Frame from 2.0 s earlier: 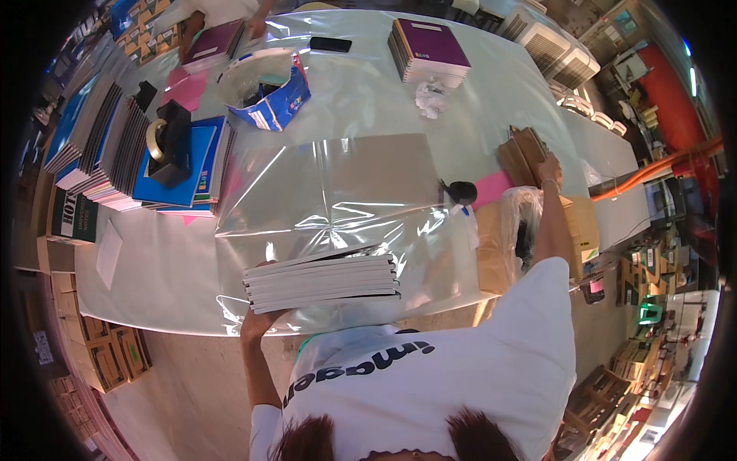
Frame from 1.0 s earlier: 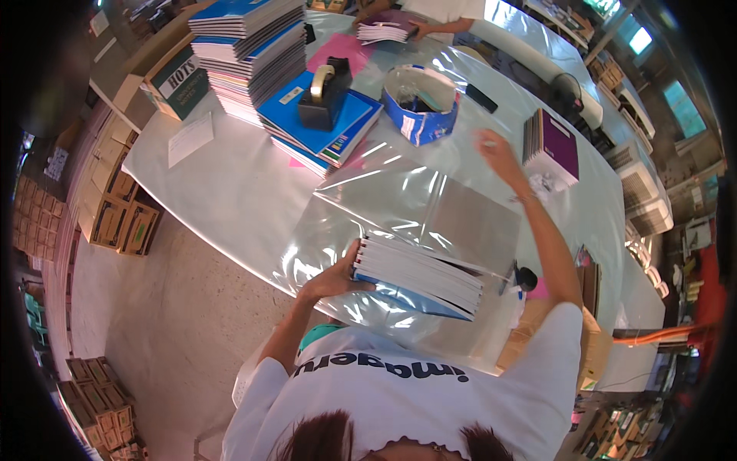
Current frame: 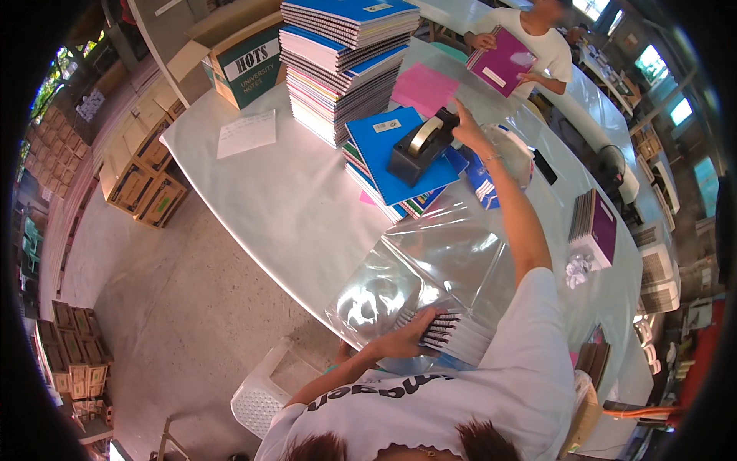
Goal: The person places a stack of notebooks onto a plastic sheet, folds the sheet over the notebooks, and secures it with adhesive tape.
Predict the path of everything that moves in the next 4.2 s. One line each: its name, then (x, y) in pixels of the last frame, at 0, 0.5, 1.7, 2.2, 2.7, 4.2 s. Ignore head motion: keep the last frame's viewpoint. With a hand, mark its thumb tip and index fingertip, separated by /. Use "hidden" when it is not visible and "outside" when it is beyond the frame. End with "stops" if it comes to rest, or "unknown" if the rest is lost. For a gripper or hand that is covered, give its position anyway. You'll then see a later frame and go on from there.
stack of blue spiral notebooks: (455, 337) (460, 334) (468, 348) (441, 348) (459, 350) (489, 325)
black tape dispenser: (421, 146) (426, 154) (585, 301) (572, 317) stops
left hand: (434, 354)/(448, 312) (436, 353)/(447, 309) (413, 349)/(418, 308) (391, 336)/(394, 326) (410, 344)/(412, 334) (463, 300)/(451, 288)
right hand: (454, 130)/(454, 98) (456, 160)/(449, 125) (581, 298)/(603, 311) (550, 328)/(573, 337) (446, 374)/(472, 349) (498, 335)/(490, 327)

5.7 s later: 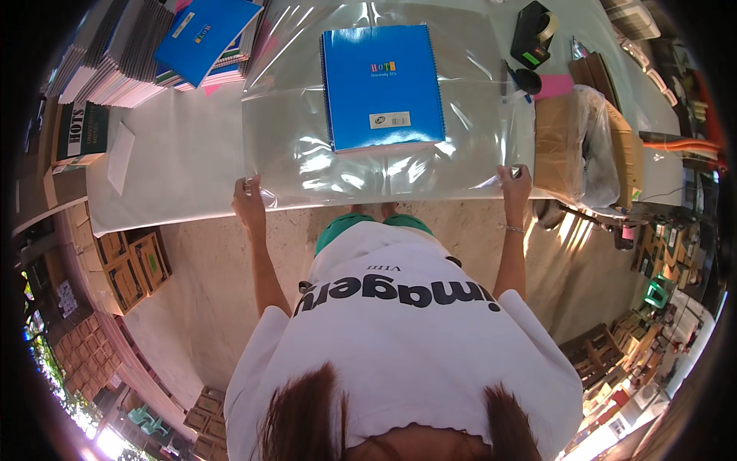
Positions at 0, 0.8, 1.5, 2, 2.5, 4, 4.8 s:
left hand: (257, 175)/(247, 179) (337, 174)/(321, 151) (319, 167)/(302, 149) (275, 162)/(258, 156) (253, 175)/(253, 172) (292, 72)/(295, 55) (306, 69)/(296, 71)
right hand: (497, 168)/(511, 168) (435, 171)/(442, 156) (460, 162)/(469, 147) (484, 155)/(503, 145) (513, 177)/(518, 179) (495, 89)/(495, 60) (476, 72)/(479, 80)

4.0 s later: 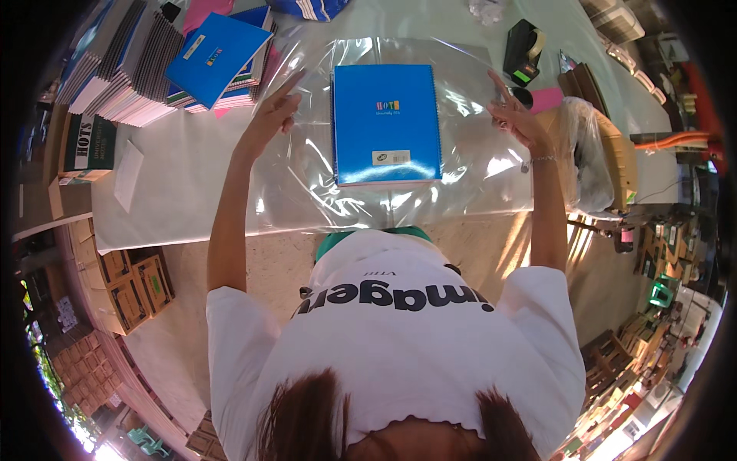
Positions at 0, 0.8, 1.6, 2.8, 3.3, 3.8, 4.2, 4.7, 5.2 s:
left hand: (300, 98)/(302, 81) (314, 95)/(304, 97) (375, 93)/(372, 99) (367, 146)/(364, 93) (390, 155)/(386, 83) (390, 156)/(386, 83) (378, 136)/(376, 79) (365, 130)/(357, 101) (364, 131)/(355, 103)
right hand: (489, 108)/(488, 81) (471, 93)/(474, 100) (396, 98)/(398, 106) (393, 90)/(394, 103) (392, 90)/(390, 101) (394, 105)/(388, 106) (385, 133)/(376, 95) (446, 68)/(449, 57) (504, 92)/(533, 86)

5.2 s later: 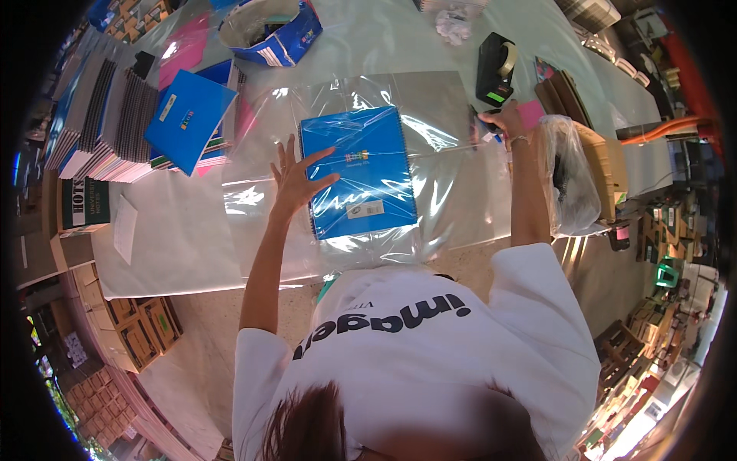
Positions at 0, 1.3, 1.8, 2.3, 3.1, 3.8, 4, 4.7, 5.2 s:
black tool with blue handle: (495, 124) (494, 151) stops
right hand: (481, 113)/(511, 101) (503, 97)/(500, 99) (371, 151)/(375, 146) (342, 165)/(361, 159) (374, 74)/(371, 74) (385, 113)/(411, 84) (376, 121)/(401, 88) (376, 118)/(403, 83) (384, 109)/(415, 81)

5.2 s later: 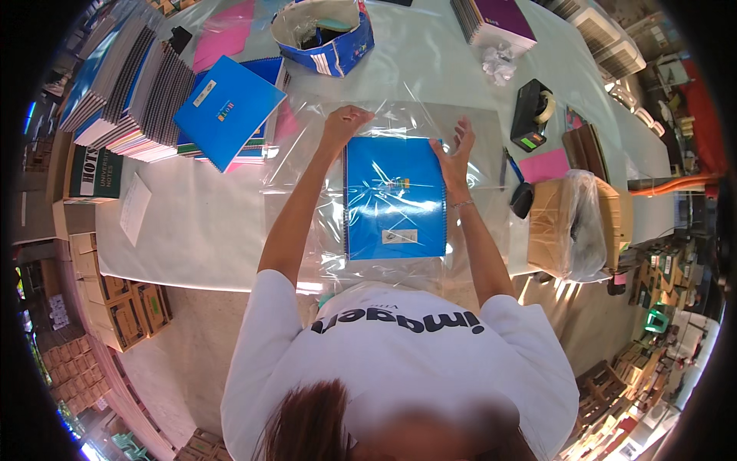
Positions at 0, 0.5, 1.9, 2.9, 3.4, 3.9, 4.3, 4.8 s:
left hand: (374, 117)/(365, 112) (369, 143)/(367, 131) (382, 127)/(370, 132) (422, 150)/(404, 136) (382, 142)/(374, 125) (386, 144)/(385, 142) (384, 143)/(389, 137) (388, 161)/(393, 142)
right hand: (428, 140)/(460, 117) (421, 143)/(427, 129) (409, 130)/(414, 138) (392, 107)/(395, 107) (403, 122)/(403, 121) (413, 143)/(410, 136) (466, 127)/(470, 117) (539, 122)/(536, 129)

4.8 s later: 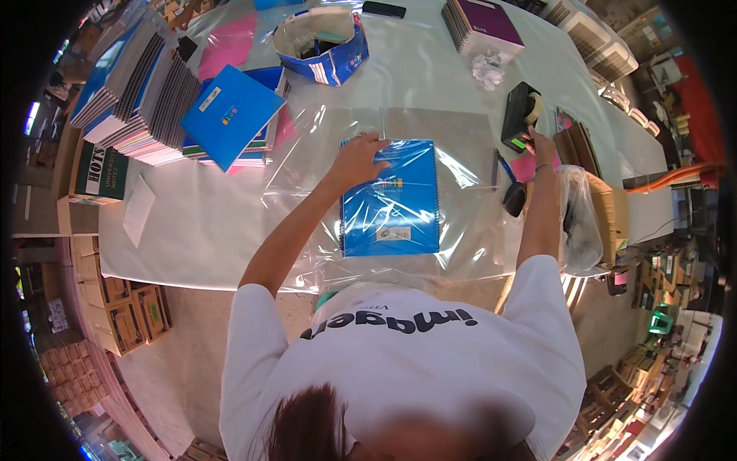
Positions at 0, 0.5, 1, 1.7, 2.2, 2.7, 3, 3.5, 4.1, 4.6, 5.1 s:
left hand: (383, 162)/(387, 145) (387, 157)/(388, 150) (388, 158)/(391, 153) (375, 171)/(391, 155) (375, 167)/(367, 142) (374, 288)/(367, 241) (345, 288)/(364, 261) (337, 300)/(341, 277) (359, 257)/(374, 218) (351, 267)/(353, 221) (366, 261)/(365, 220)
right hand: (530, 124)/(529, 131) (530, 138)/(527, 140) (481, 147)/(480, 151) (399, 154)/(405, 165) (404, 163)/(423, 170) (415, 282)/(415, 252) (423, 280)/(415, 260) (447, 291)/(436, 276) (422, 255)/(409, 223) (428, 265)/(415, 231) (420, 260)/(415, 229)

